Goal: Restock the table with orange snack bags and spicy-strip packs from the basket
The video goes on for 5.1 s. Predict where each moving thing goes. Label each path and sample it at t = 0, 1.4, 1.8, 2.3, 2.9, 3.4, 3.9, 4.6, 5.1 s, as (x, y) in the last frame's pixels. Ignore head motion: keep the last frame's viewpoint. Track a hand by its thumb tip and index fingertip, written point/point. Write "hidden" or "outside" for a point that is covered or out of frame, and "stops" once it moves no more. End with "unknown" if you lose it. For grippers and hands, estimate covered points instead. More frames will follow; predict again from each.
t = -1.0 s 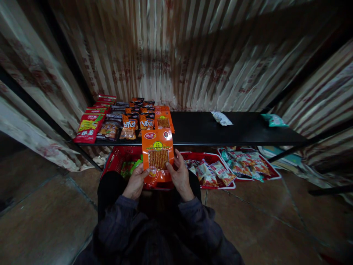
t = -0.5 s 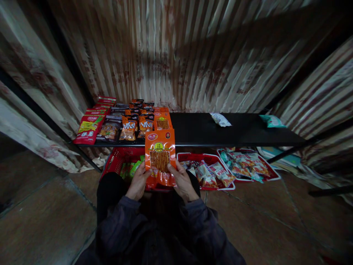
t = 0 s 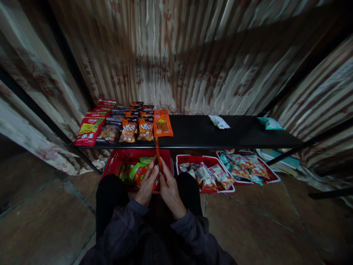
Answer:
orange spicy-strip pack: (158, 151) (157, 175) (159, 173) (154, 162) (153, 160) (154, 160) (158, 157) (163, 162) (164, 163)
right hand: (159, 172)/(159, 159) (169, 163)/(168, 160) (171, 161)/(171, 159) (170, 163)/(168, 159) (165, 170)/(164, 161) (165, 170)/(163, 156) (158, 173)/(160, 159) (171, 168)/(169, 163) (173, 172)/(171, 167)

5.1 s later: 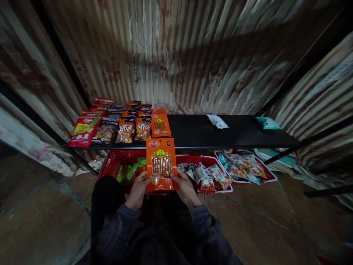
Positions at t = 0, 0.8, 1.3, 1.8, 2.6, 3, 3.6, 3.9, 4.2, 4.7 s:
orange spicy-strip pack: (162, 164) (170, 149) (167, 126) (163, 124) stops
left hand: (155, 175)/(154, 171) (164, 156)/(161, 152) (163, 136)/(161, 131) (161, 135)/(158, 130) (163, 138)/(162, 133) (164, 131)/(162, 126) (162, 127)/(158, 122) stops
right hand: (171, 173)/(168, 168) (178, 154)/(176, 153) (172, 129)/(172, 129) (169, 127)/(167, 127) (168, 129)/(171, 124) (168, 130)/(169, 126) (169, 130)/(169, 126) (169, 131)/(169, 127) (169, 127)/(171, 124) (168, 120)/(170, 117)

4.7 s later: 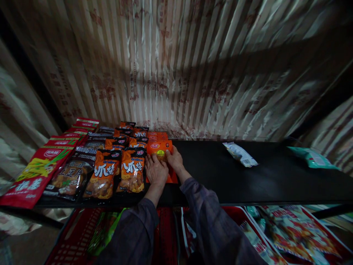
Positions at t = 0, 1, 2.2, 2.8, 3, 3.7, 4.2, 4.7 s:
left hand: (160, 162)/(154, 155) (160, 162)/(154, 155) (160, 163)/(160, 162) (159, 162)/(154, 155) stops
right hand: (168, 151)/(171, 145) (170, 153)/(172, 146) (151, 154)/(147, 144) (160, 150)/(157, 145) (160, 152)/(158, 148) (165, 155)/(162, 151) (170, 160)/(168, 154) (170, 162)/(168, 154)

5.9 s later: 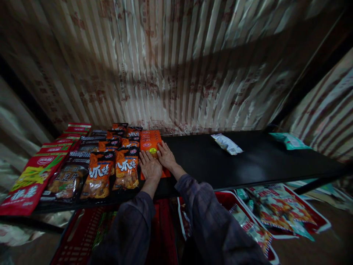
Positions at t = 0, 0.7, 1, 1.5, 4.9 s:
left hand: (153, 160)/(146, 152) (153, 159)/(147, 153) (153, 160)/(146, 153) (165, 171)/(161, 161) (138, 226)/(138, 226)
right hand: (158, 152)/(158, 145) (157, 153)/(154, 149) (160, 151)/(159, 146) (170, 158)/(165, 156) (141, 233)/(142, 233)

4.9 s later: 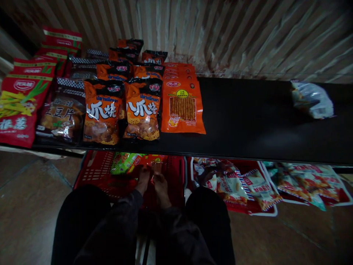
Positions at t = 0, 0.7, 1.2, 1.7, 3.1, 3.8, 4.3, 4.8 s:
orange spicy-strip pack: (153, 166) (156, 169) (153, 169) (151, 184) (160, 211) outside outside (169, 262)
left hand: (150, 166)/(150, 166) (152, 164)/(153, 164) (141, 163)/(143, 165) (133, 170)/(135, 172) (126, 201)/(139, 186) outside/(133, 211) outside/(140, 222) outside/(147, 229)

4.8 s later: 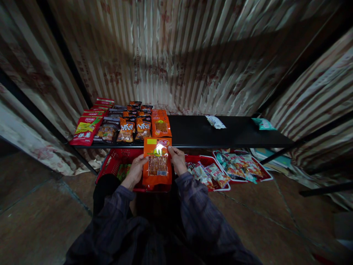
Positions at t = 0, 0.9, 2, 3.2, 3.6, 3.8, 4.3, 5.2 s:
orange spicy-strip pack: (158, 161) (154, 153) (158, 148) (159, 154) (161, 152) (162, 149) (159, 160) (156, 165)
left hand: (150, 158)/(151, 155) (145, 150)/(144, 148) (152, 162)/(149, 146) (159, 169)/(158, 152) (163, 174)/(164, 159) (165, 173)/(167, 163) (145, 150)/(143, 149) (146, 150)/(145, 150)
right hand: (168, 146)/(165, 150) (165, 164)/(163, 161) (166, 165)/(166, 163) (164, 164)/(166, 153) (163, 164)/(164, 153) (161, 165)/(162, 154) (167, 166)/(165, 166) (166, 168)/(163, 169)

